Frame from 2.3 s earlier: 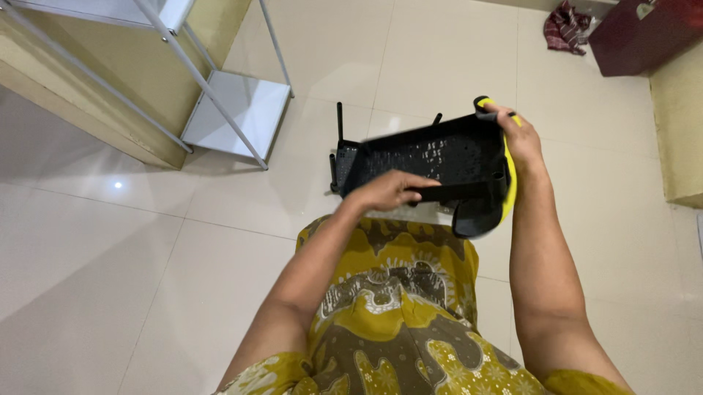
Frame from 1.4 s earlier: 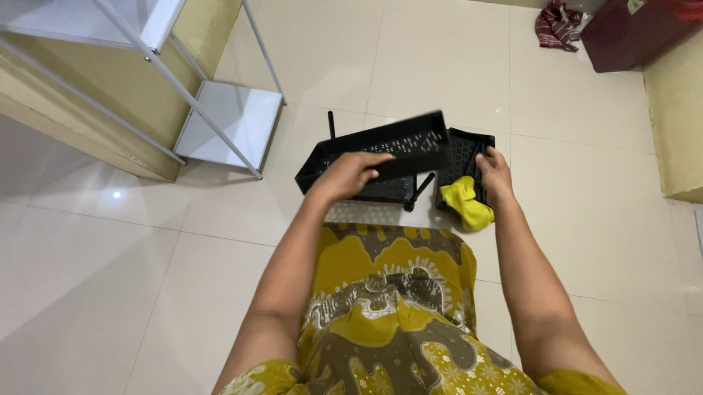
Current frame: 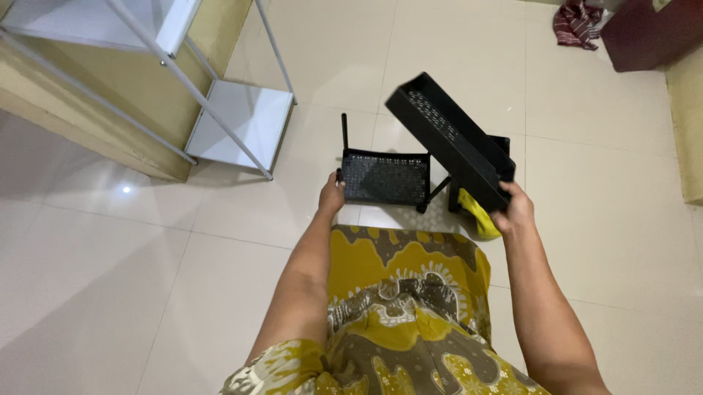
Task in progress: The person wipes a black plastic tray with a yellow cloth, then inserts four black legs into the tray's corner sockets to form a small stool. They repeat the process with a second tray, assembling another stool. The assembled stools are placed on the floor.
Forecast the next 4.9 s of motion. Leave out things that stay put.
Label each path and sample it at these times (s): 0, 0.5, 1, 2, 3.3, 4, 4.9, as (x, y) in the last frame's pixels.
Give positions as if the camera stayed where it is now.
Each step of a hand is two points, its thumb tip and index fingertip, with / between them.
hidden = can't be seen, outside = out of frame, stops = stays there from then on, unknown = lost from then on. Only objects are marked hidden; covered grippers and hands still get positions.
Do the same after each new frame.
black perforated plastic tray: (450, 140) (487, 141) (488, 122) (513, 89) (448, 130) (407, 94) (354, 66)
black wheeled tray with four legs: (384, 178) (353, 199) (345, 184) (367, 163) (363, 179) (392, 183) (386, 188)
left hand: (342, 184)/(337, 173) (344, 124)/(349, 128) (285, 90)/(299, 88) (360, 130)/(367, 121) (357, 216)/(363, 207) (405, 138)/(402, 128) (343, 180)/(363, 195)
right hand: (503, 181)/(496, 172) (519, 196)/(507, 190) (494, 183)/(487, 173) (484, 167)/(476, 155) (453, 196)/(442, 186) (437, 164)/(413, 159) (431, 134)/(405, 128)

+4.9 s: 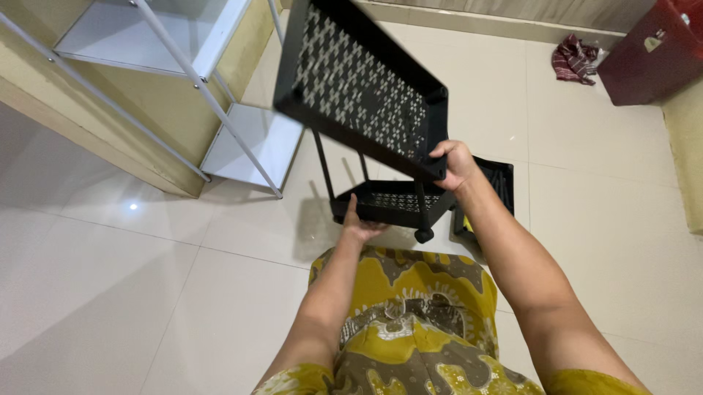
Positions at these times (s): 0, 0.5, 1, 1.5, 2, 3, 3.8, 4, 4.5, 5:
black perforated plastic tray: (365, 88) (460, 57) (470, 61) (517, 69) (457, 88) (397, 143) (417, 147) (409, 151) (406, 157) (404, 157)
black wheeled tray with four legs: (393, 202) (377, 180) (373, 179) (374, 176) (387, 181) (387, 198) stops
left hand: (351, 194)/(370, 209) (356, 157)/(351, 167) (354, 161)/(336, 176) (355, 163)/(331, 183) (368, 171)/(357, 180) (374, 200)/(373, 208) (342, 183)/(344, 172) (339, 175)/(344, 178) (345, 174)/(344, 189) (344, 176)/(342, 190)
right hand: (437, 150)/(411, 144) (505, 122)/(477, 110) (510, 130)/(483, 118) (526, 155)/(500, 131) (491, 152)/(467, 143) (449, 176)/(443, 152) (468, 167)/(460, 166) (461, 163)/(466, 152) (454, 159)/(451, 156) (452, 158)/(447, 155)

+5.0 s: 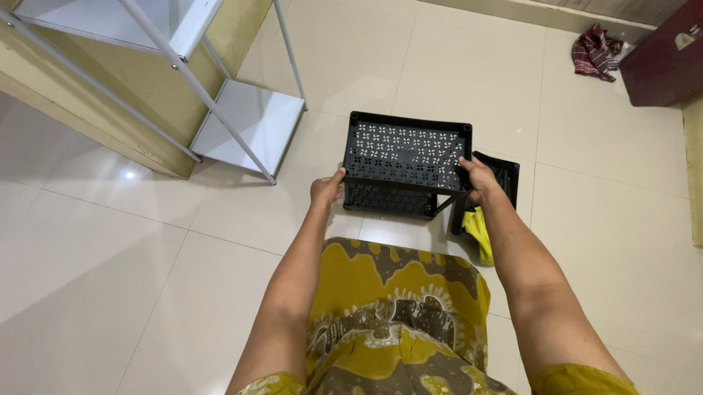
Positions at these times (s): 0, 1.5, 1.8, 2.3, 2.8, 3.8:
left hand: (343, 169)/(340, 182) (343, 162)/(346, 172) (343, 167)/(345, 172) (354, 189)/(349, 173) (358, 189)/(357, 181) (373, 169)/(364, 154)
right hand: (459, 157)/(455, 153) (464, 169)/(459, 172) (461, 171)/(473, 163) (379, 191)/(366, 176) (383, 191)/(372, 183) (472, 204)/(475, 190)

